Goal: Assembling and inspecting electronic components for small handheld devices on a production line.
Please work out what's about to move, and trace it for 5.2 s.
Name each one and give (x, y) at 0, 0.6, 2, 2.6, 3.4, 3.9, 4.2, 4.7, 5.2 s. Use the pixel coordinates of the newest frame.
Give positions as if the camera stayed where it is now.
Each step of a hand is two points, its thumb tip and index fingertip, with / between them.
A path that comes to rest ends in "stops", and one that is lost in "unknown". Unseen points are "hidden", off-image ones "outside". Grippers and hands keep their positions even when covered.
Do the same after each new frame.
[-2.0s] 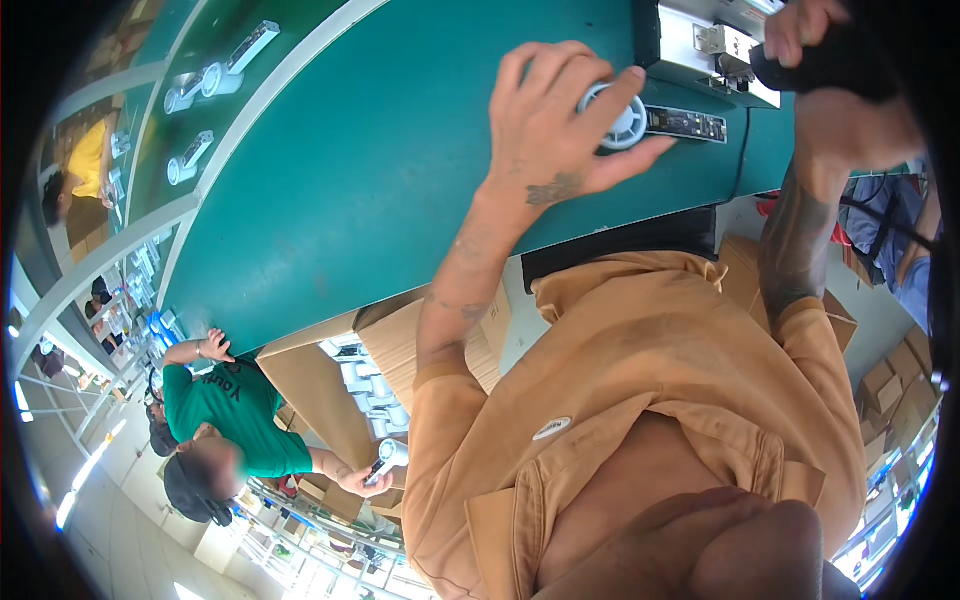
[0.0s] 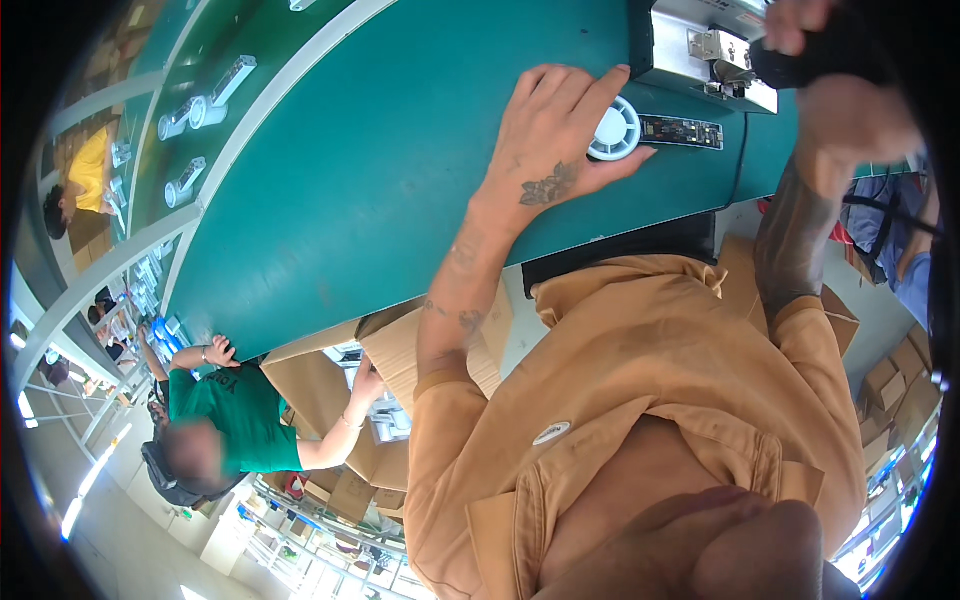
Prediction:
black electric screwdriver: (833, 52) (811, 64) (834, 37) (783, 61) (771, 78) (851, 107) (821, 106) (784, 3) (771, 2)
light blue handheld fan with open handle: (648, 130) (659, 125) (657, 107) (648, 97) (636, 90) (648, 88) (649, 92) (658, 91) outside
left hand: (641, 150)/(629, 78) (646, 144)/(634, 71) (643, 127)/(632, 62) (652, 138)/(632, 53) (648, 129)/(628, 49) (635, 107)/(652, 96) (635, 117)/(666, 109) (638, 119)/(671, 109) (443, 37)/outside

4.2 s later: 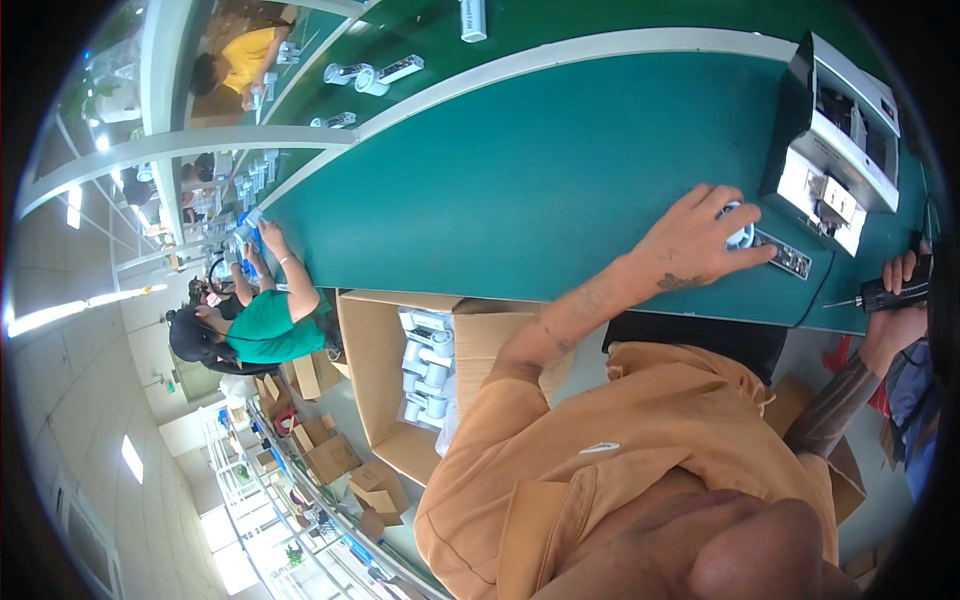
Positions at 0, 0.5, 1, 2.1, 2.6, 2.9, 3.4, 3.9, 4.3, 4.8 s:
black electric screwdriver: (897, 291) (901, 180) (889, 178) (890, 167) (902, 164) (902, 164) hidden hidden hidden hidden
light blue handheld fan with open handle: (761, 242) (767, 243) (650, 96) outside stops
light blue handheld fan with display: (473, 12) (473, 12) (473, 12) (649, 35) (633, 102) (647, 112) (670, 132) (668, 128) (677, 137) (677, 132)
left hand: (744, 253)/(769, 256) (746, 256)/(774, 257) (625, 121)/(607, 65) (595, 56)/(642, 40) (673, 130)/(656, 101) (674, 133)/(665, 114) (680, 144)/(673, 121) (679, 141)/(672, 125) (687, 157)/(678, 130) (704, 167)/(679, 125)
right hand: (928, 281)/(917, 243) (905, 184)/(896, 168) (901, 175)/(888, 154) (895, 169)/(872, 150) (896, 180)/(890, 160) (892, 185)/(893, 164) (895, 187)/(899, 166) (888, 189)/(896, 166) stops

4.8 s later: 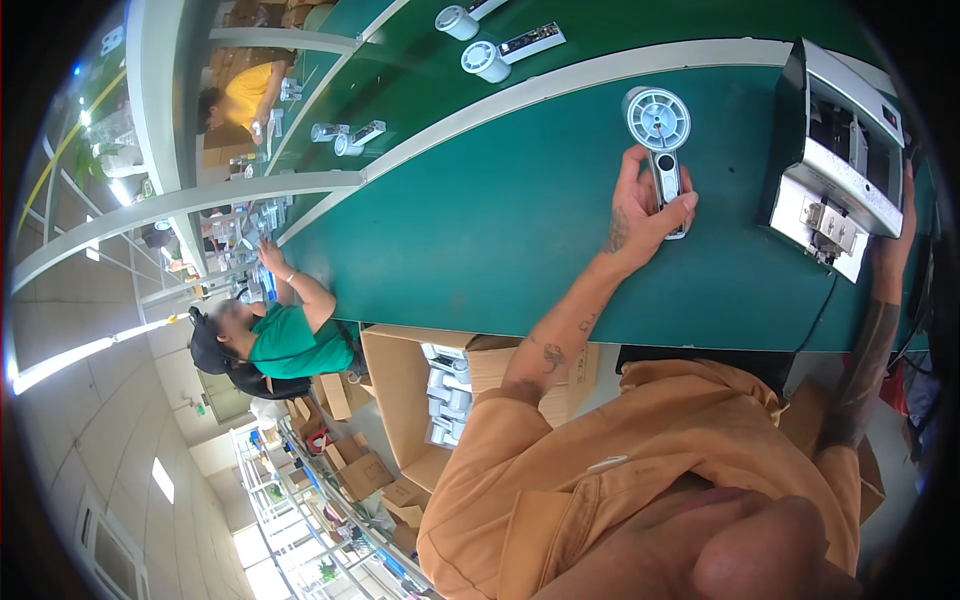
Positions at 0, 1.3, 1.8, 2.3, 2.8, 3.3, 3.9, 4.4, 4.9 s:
light blue handheld fan with display: (663, 159) (677, 176) (677, 169) (672, 166) (674, 167) (677, 170) (684, 182) stops
left hand: (691, 196)/(665, 152) (691, 201)/(678, 156) (690, 196)/(678, 157) (684, 189)/(677, 156) (686, 191)/(678, 153) (685, 192)/(678, 162) (696, 208)/(687, 164) stops

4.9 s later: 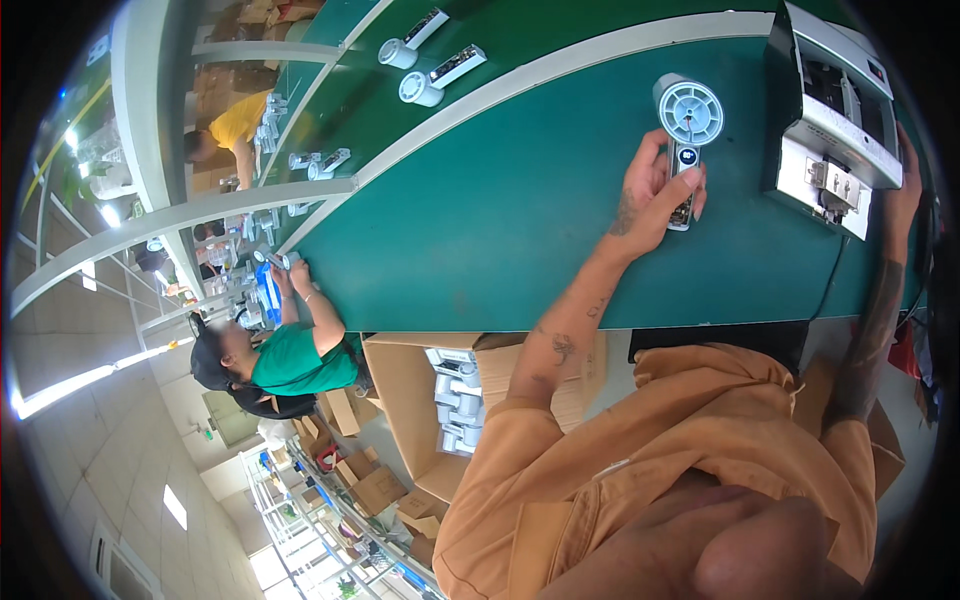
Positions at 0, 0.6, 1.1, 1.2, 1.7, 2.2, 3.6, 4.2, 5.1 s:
light blue handheld fan with display: (687, 151) (683, 146) (692, 150) (683, 150) (682, 153) (696, 160) (673, 125) (643, 160) (684, 164)
left hand: (696, 172)/(688, 139) (693, 166)/(683, 135) (704, 172)/(693, 137) (703, 173)/(693, 138) (704, 178)/(696, 138) (725, 194)/(706, 139) (641, 115)/(688, 112) (591, 154)/(664, 135) (631, 144)/(693, 146)

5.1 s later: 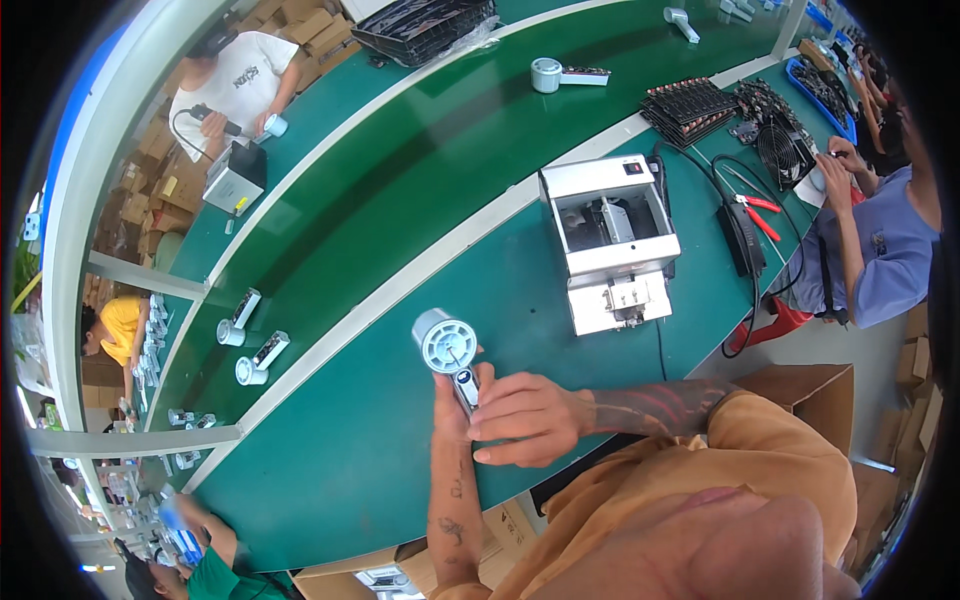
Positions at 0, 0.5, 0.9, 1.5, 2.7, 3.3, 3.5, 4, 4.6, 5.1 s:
light blue handheld fan with display: (461, 374) (479, 370) (497, 372) (537, 394) (503, 374) (507, 369) (502, 372) (512, 371) (512, 373) (516, 381)
left hand: (419, 373)/(473, 346) (450, 366)/(497, 353) (465, 369)/(516, 358) (506, 388)/(567, 379) (464, 361)/(523, 344) (469, 356)/(526, 342) (468, 358)/(524, 342) (476, 360)/(532, 344) (481, 364)/(536, 348) (490, 369)/(545, 355)
right hand: (502, 438)/(484, 447) (516, 421)/(502, 355) (564, 468)/(512, 340) (780, 548)/(831, 471) (818, 521)/(881, 484) (839, 502)/(862, 490) (827, 533)/(866, 501) (806, 539)/(849, 511) (779, 564)/(864, 504) (810, 571)/(857, 501)

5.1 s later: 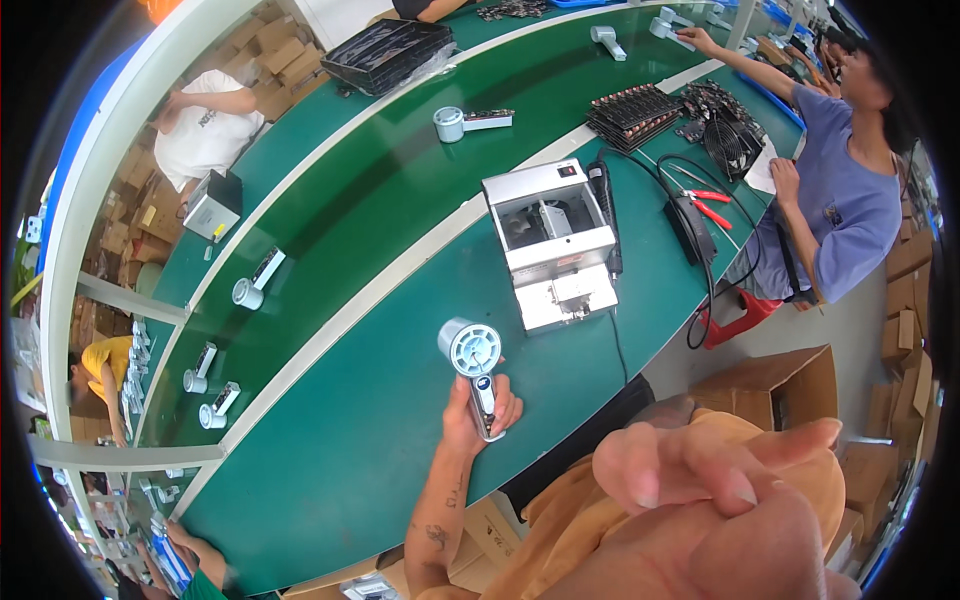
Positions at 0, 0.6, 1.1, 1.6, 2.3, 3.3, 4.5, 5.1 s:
light blue handheld fan with display: (482, 379) (481, 374) (485, 373) (494, 385) (495, 404) (499, 408) (505, 406) (501, 399)
left hand: (455, 368)/(508, 354) (450, 367)/(501, 352) (451, 365)/(501, 350) (467, 381)/(509, 416) (476, 395)/(507, 423) (515, 433)/(525, 423) (525, 425)/(531, 411) (522, 420)/(529, 408)
right hand: (797, 527)/(824, 427) (772, 438)/(768, 482) (792, 473)/(802, 443) (513, 436)/(482, 393) (469, 368)/(462, 360) (498, 401)/(463, 346) (493, 379)/(461, 354) (489, 372)/(458, 351)

